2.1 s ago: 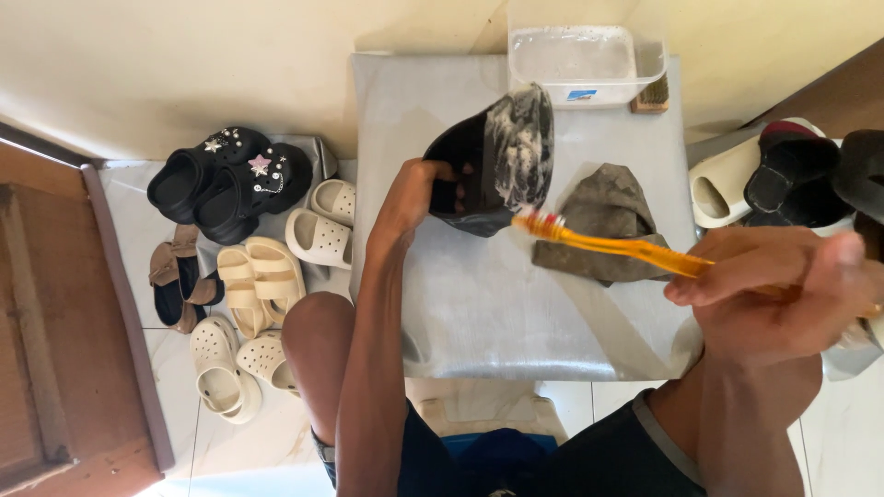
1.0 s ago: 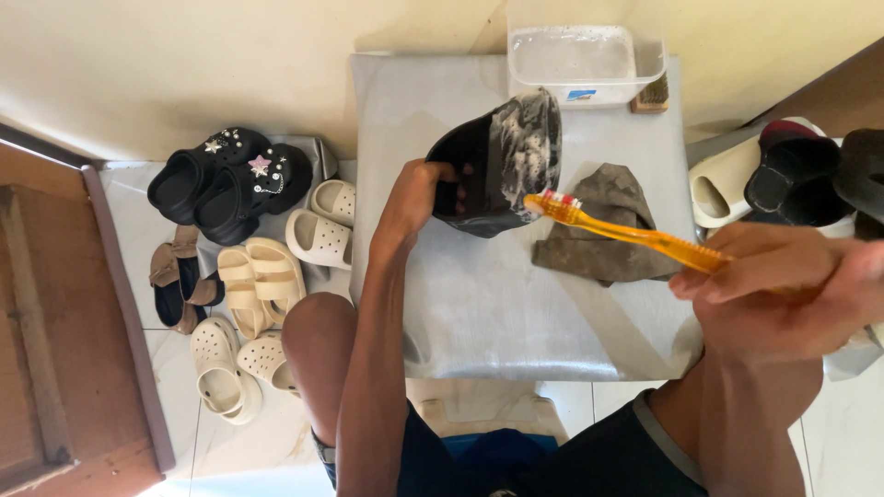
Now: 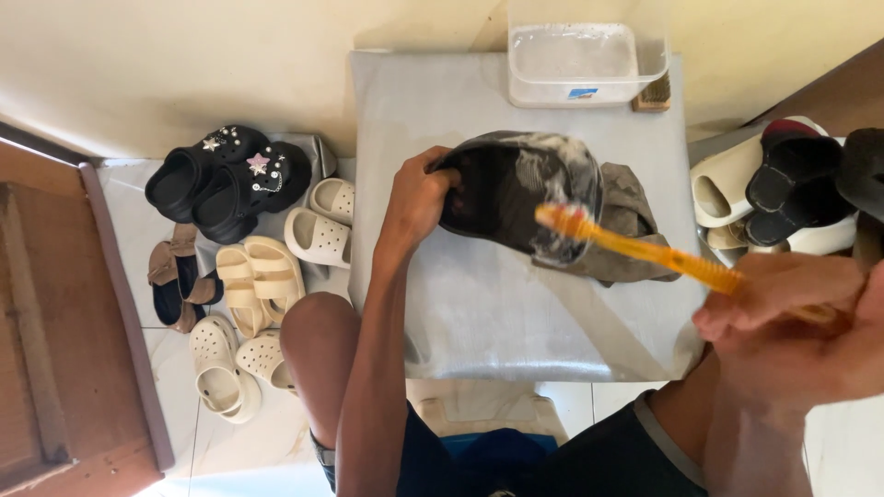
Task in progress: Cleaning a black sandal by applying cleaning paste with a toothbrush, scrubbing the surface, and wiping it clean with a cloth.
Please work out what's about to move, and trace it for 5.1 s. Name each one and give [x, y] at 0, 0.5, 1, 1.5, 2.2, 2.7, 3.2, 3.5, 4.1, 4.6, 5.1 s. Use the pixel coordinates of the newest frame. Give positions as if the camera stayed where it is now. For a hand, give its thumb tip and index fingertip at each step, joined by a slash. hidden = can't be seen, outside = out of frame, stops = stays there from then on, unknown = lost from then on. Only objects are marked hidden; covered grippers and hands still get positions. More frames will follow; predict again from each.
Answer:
black slide sandal: [517, 193] [518, 218] [518, 223] [518, 221] [512, 237] [498, 236] [491, 238] [494, 241] [493, 258] [487, 240] [489, 232]
orange toothbrush: [682, 262] [694, 265] [698, 247] [740, 210] [666, 68] [666, 66] [651, 82] stops
gray-brown cloth: [622, 226] [622, 226] [622, 226] [622, 226] [622, 226] [622, 226] [622, 226] [610, 236] [532, 226] [532, 274] [565, 305]
left hand: [453, 183]/[469, 172] [458, 190]/[477, 163] [462, 192]/[477, 164] [458, 190]/[478, 166] [468, 197]/[463, 154] [455, 196]/[458, 150] [454, 199]/[458, 151] [460, 203]/[466, 149] [456, 221]/[483, 161] [453, 212]/[468, 154] [450, 205]/[458, 148]
right hand: [731, 277]/[847, 243] [879, 233]/[765, 309] [881, 216]/[757, 293] outside/[780, 249] [689, 81]/[662, 80] [658, 82]/[657, 65] [661, 113]/[690, 86] [596, 200]/[616, 181] [523, 235]/[512, 216] [538, 327]/[514, 317] [609, 328]/[580, 328]

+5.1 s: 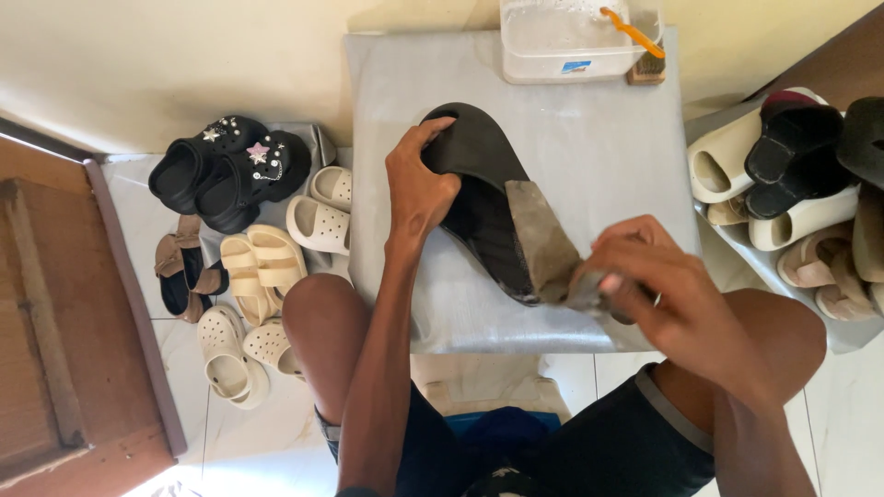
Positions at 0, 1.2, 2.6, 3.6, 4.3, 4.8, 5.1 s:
black slide sandal: [486, 204] [488, 197] [482, 204] [484, 192] [491, 189] [498, 163] [502, 158]
gray-brown cloth: [555, 257] [577, 279] [544, 269] [521, 262] [528, 268] [521, 252] [520, 259]
left hand: [447, 179]/[454, 121] [457, 176]/[455, 122] [470, 167]/[476, 133] [471, 174]/[458, 158] [518, 289]/[468, 254] [497, 258]/[475, 218] [528, 278]/[492, 229]
right hand: [600, 283]/[574, 287] [571, 266]/[547, 241] [537, 265]/[518, 241] [489, 263]/[526, 198] [527, 246]/[556, 210] [515, 274]/[552, 202] [523, 278]/[549, 237]

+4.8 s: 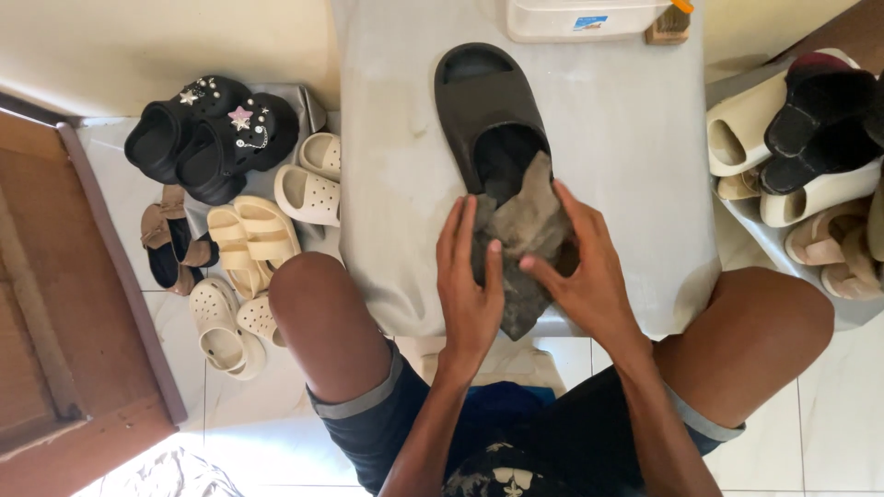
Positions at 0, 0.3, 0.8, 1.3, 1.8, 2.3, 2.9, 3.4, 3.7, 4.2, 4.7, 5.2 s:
gray-brown cloth: [522, 240] [519, 247] [530, 261] [518, 242] [515, 253] [518, 268] [535, 277] [526, 289] [518, 280] [513, 292] [515, 285] [523, 298]
left hand: [495, 241]/[472, 197] [528, 262]/[490, 209] [521, 270]/[510, 249] [523, 258]/[477, 197] [508, 246]/[494, 220] [488, 249]/[478, 224] [512, 278]/[514, 265] [465, 265]/[458, 246] [483, 244]/[484, 221] [481, 250]/[480, 220] [488, 257]/[485, 221] [485, 250]/[481, 226]
right hand: [514, 258]/[557, 179] [523, 260]/[552, 217] [544, 257]/[549, 245] [542, 252]/[535, 185] [529, 246]/[536, 222] [554, 256]/[548, 216] [552, 231]/[550, 216] [594, 246]/[590, 231] [545, 215]/[531, 191] [541, 271]/[525, 257] [509, 234]/[523, 201] [547, 265]/[547, 256]

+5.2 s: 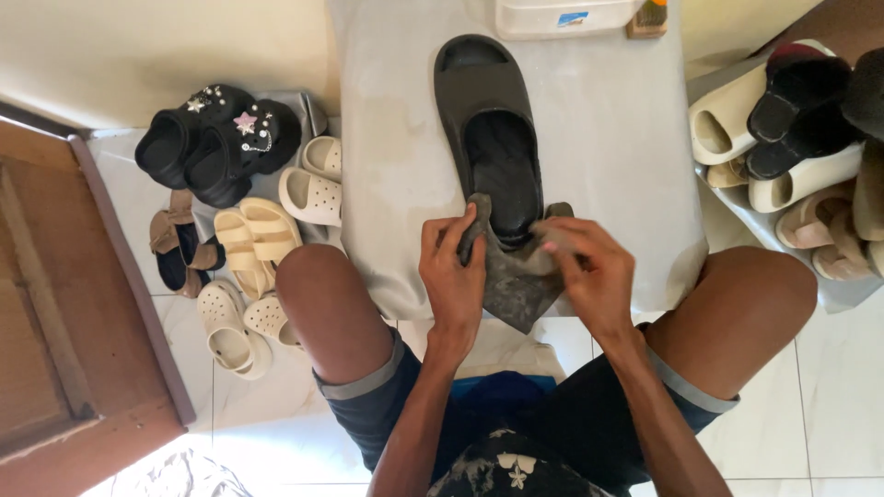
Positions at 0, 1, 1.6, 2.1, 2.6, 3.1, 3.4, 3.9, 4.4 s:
black slide sandal: [490, 137] [490, 137] [490, 137] [490, 137] [490, 137] [495, 136] [483, 136] [456, 166] [454, 162]
gray-brown cloth: [517, 273] [521, 272] [513, 275] [530, 270] [527, 278] [508, 264] [507, 263] [517, 260] [580, 233]
left hand: [480, 231]/[476, 207] [492, 265]/[504, 244] [478, 258]/[488, 240] [512, 265]/[523, 242] [495, 265]/[513, 258] [489, 139]/[464, 63] [465, 122]/[471, 76] [467, 163]/[404, 120] [432, 144]/[416, 111]
right hand: [538, 241]/[538, 231] [528, 260]/[514, 247] [538, 244]/[532, 222] [540, 248]/[532, 226] [553, 255]/[540, 241] [481, 245]/[548, 193] [505, 240]/[550, 190] [490, 260]/[557, 175] [600, 192]/[612, 158]

